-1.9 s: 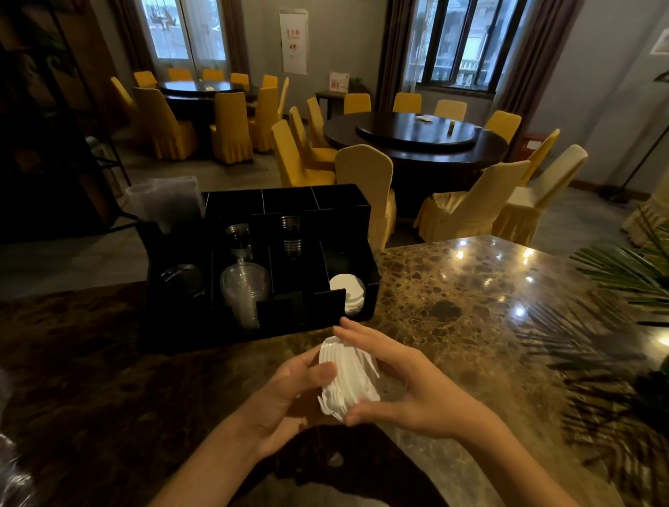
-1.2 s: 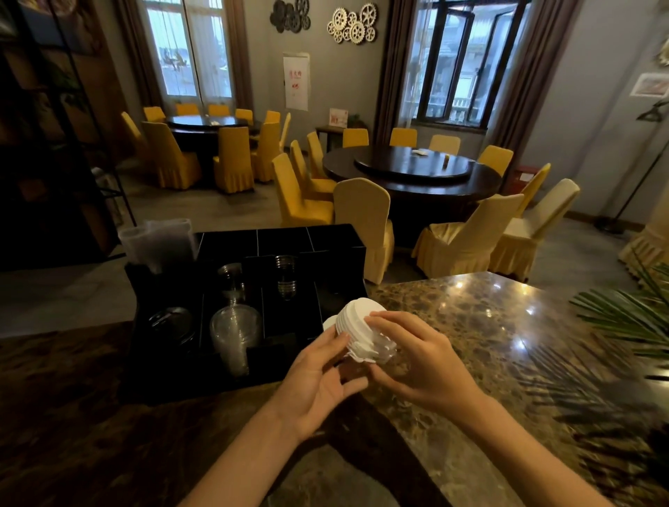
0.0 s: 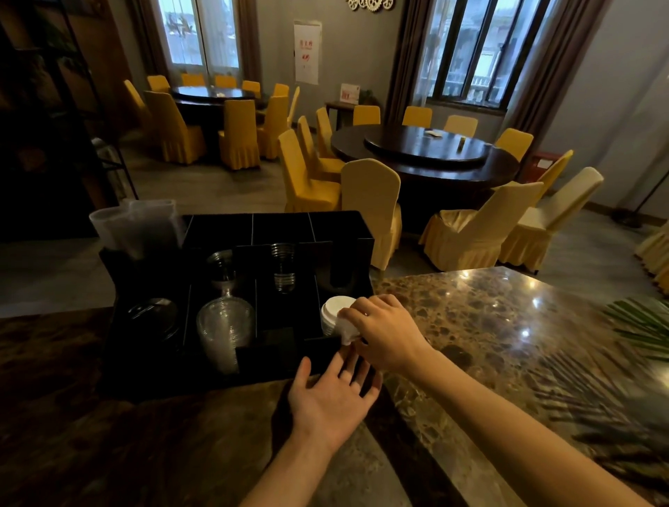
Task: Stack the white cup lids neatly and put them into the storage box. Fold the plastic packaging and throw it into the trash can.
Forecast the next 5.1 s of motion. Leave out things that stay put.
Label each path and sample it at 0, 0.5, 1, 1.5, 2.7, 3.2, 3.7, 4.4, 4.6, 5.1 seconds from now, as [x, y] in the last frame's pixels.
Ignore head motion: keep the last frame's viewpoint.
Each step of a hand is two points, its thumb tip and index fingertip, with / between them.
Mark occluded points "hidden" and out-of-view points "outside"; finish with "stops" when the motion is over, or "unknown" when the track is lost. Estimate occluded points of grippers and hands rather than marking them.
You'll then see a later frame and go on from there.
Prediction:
clear plastic packaging bag: outside outside outside outside outside outside outside [21, 441] [33, 472] [69, 465]
left hand: [318, 352]/[357, 347] [313, 363]/[351, 359] [317, 366]/[353, 364] [335, 386]/[331, 341] outside outside outside outside outside outside
right hand: [354, 335]/[340, 305] [352, 354]/[335, 319] [354, 355]/[334, 313] [348, 350]/[343, 298] outside outside outside outside outside outside

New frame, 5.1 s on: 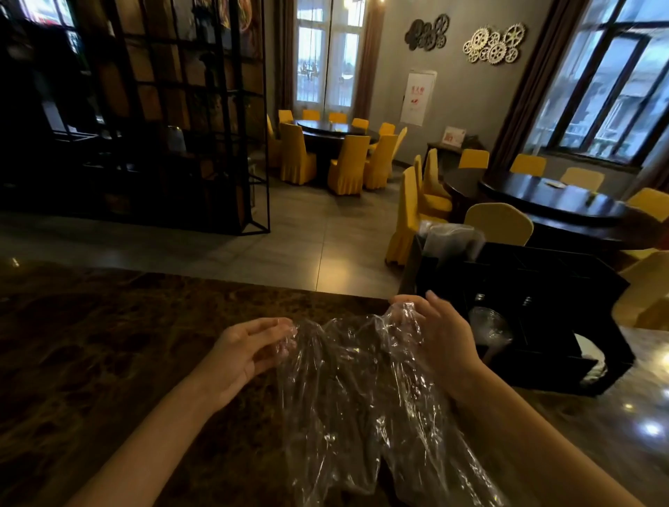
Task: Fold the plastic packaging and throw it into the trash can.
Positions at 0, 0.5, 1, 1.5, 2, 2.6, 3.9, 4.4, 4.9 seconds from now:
clear plastic packaging bag: [366, 408] [333, 380] [340, 366] [341, 363] [333, 369] [310, 387] [302, 390] [293, 393] [303, 400]
left hand: [285, 329]/[292, 324] [261, 319]/[260, 309] [251, 309]/[249, 306] [272, 431]/[269, 397] [254, 419]/[253, 401] [178, 449]/[187, 442] [190, 424]/[193, 443] [156, 463]/[163, 495] [320, 417]/[325, 402]
right hand: [414, 299]/[388, 303] [399, 312]/[401, 294] [415, 303]/[411, 291] [405, 304]/[394, 308] [376, 456]/[375, 433] [409, 453]/[408, 433] outside [365, 499]/[356, 484] [359, 456]/[357, 456]

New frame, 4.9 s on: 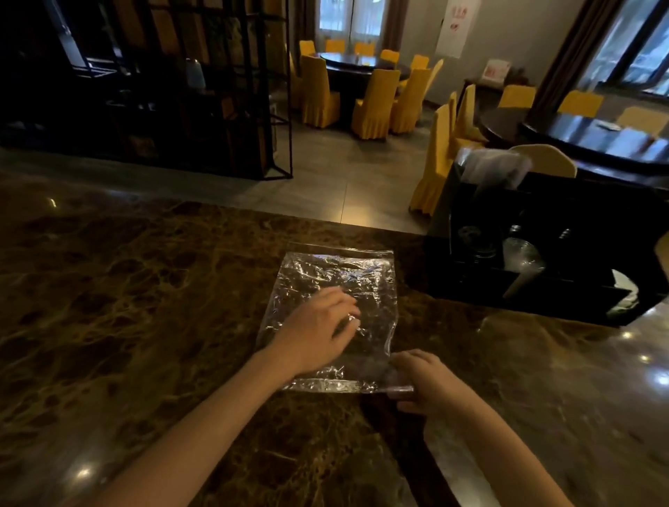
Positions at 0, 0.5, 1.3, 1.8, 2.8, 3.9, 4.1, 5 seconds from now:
clear plastic packaging bag: [334, 319] [328, 321] [332, 328] [330, 329] [326, 334] [324, 312] [324, 314] [337, 351]
left hand: [357, 319]/[360, 310] [389, 326]/[388, 311] [314, 363]/[311, 329] [322, 334]/[316, 300] [295, 305]/[267, 273] [280, 305]/[285, 285] [270, 310]/[278, 296] [281, 308]/[290, 309]
right hand: [389, 357]/[387, 358] [398, 389]/[407, 374] [349, 368]/[361, 332] [354, 335]/[365, 308] [382, 320]/[391, 303] [381, 307]/[378, 298] [387, 302]/[379, 294] [392, 301]/[385, 303]

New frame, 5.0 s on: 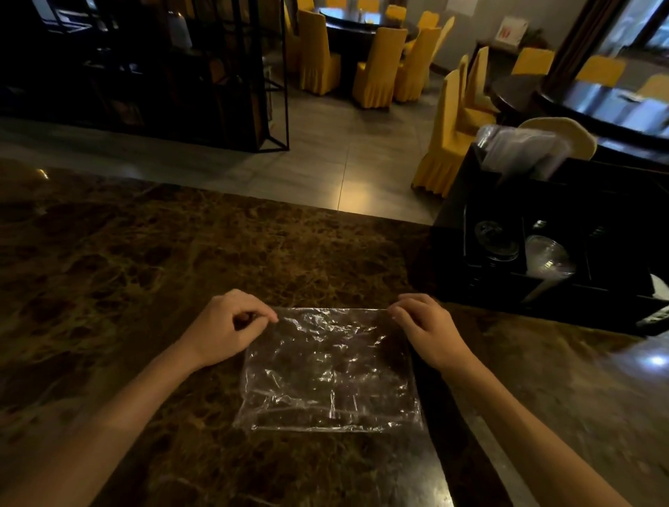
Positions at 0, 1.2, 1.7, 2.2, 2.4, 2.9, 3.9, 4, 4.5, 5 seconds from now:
clear plastic packaging bag: [330, 368] [321, 372] [322, 381] [336, 337] [327, 346] [332, 355] [335, 335] [342, 334] [374, 344] [530, 451]
left hand: [266, 318]/[276, 320] [342, 353]/[330, 291] [337, 332]/[332, 326] [303, 304]/[310, 286] [293, 323]/[302, 310] [275, 326]/[291, 314] [281, 310]/[281, 292] [289, 325]/[291, 302] [312, 336]/[311, 309] [444, 436]/[445, 395]
right hand: [395, 309]/[387, 308] [376, 357]/[379, 320] [407, 382]/[416, 350] [368, 344]/[361, 328] [366, 343]/[357, 336] [394, 349]/[378, 333] [384, 346]/[379, 337] [389, 344]/[384, 336] [446, 371]/[432, 365] outside/[603, 488]

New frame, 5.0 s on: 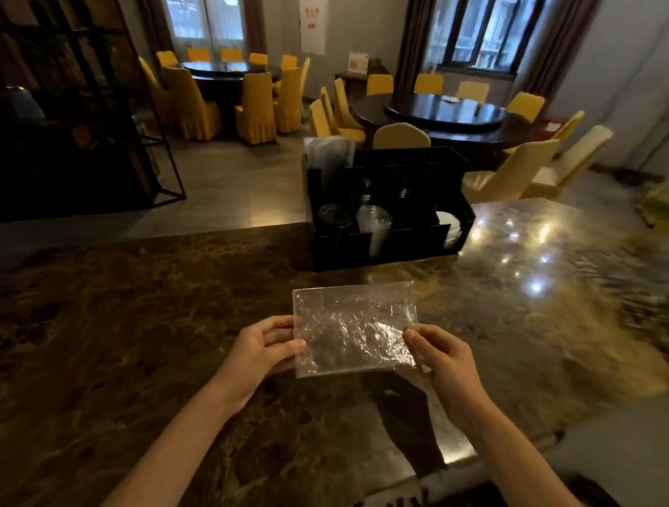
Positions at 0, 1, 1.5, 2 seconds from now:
clear plastic packaging bag: [355, 328] outside outside outside
left hand: [303, 341]/[302, 319] outside outside outside
right hand: [407, 336]/[401, 334] outside outside outside

